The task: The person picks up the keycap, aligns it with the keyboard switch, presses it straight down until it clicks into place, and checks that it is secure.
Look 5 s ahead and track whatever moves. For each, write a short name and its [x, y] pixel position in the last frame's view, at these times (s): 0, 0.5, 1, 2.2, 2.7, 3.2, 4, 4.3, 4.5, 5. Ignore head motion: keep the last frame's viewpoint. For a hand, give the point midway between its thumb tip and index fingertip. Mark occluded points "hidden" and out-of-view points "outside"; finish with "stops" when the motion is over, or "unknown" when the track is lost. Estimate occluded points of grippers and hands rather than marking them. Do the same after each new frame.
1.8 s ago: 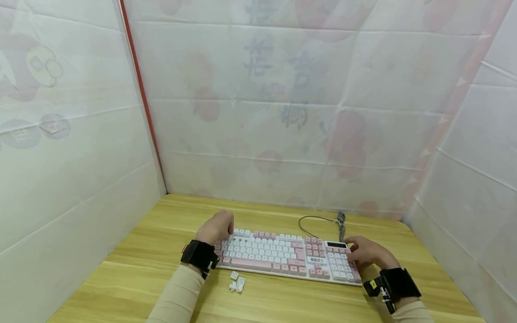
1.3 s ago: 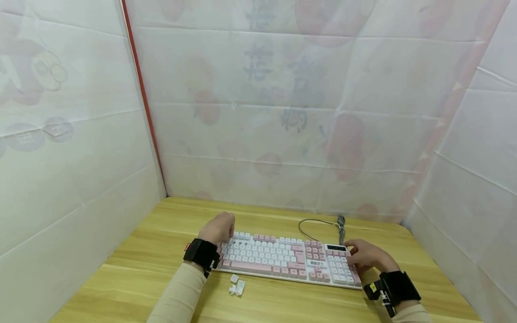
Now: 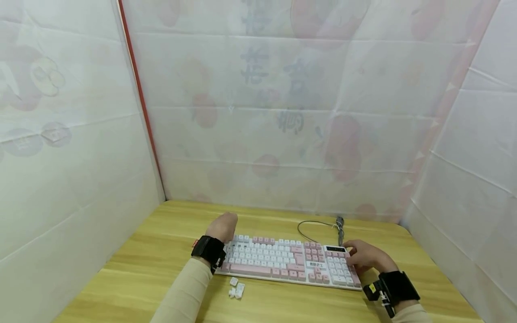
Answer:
left hand: [232, 235] [231, 234] [231, 240] [230, 240] [231, 241] [231, 238] [228, 235] [232, 247] [234, 249] [244, 263]

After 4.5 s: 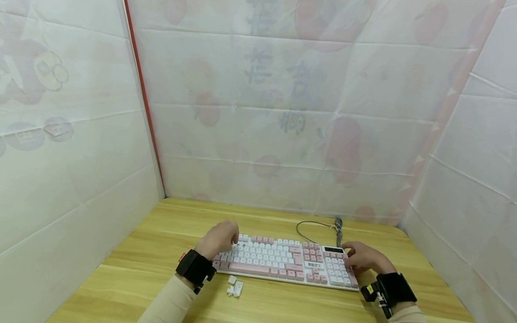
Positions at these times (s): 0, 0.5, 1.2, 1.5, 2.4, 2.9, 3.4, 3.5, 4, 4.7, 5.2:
white keycap: [232, 279] [232, 279] [232, 279] [232, 279] [234, 277] [236, 276] [235, 270] [234, 269] [232, 266] [230, 257] [228, 250]
left hand: [233, 247] [243, 262] [238, 280] [237, 281] [232, 289] [233, 285] [236, 277] [235, 276] [233, 273] [234, 268] [229, 256]

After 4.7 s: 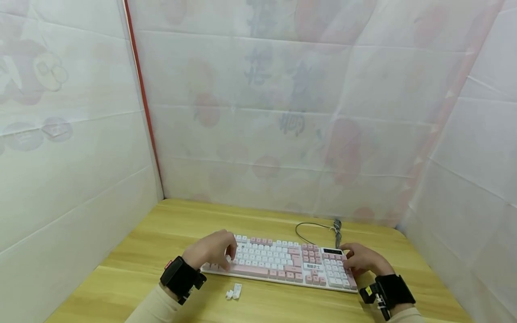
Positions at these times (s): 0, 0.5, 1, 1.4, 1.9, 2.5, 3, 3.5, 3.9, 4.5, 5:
white keycap: [229, 258] [227, 252] [224, 246] [223, 241] [221, 241] [223, 240] [222, 239] [223, 239] [223, 240] hidden hidden
left hand: [233, 270] [228, 258] [225, 251] [224, 246] [224, 246] stops

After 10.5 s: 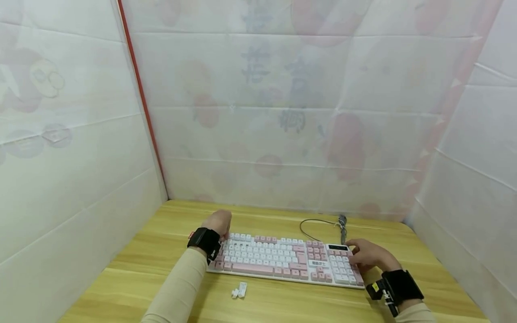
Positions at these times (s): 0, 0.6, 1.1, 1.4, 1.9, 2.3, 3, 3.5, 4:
left hand: [227, 240] [226, 242] [228, 244] [235, 252] [246, 265] [248, 277] [247, 288] stops

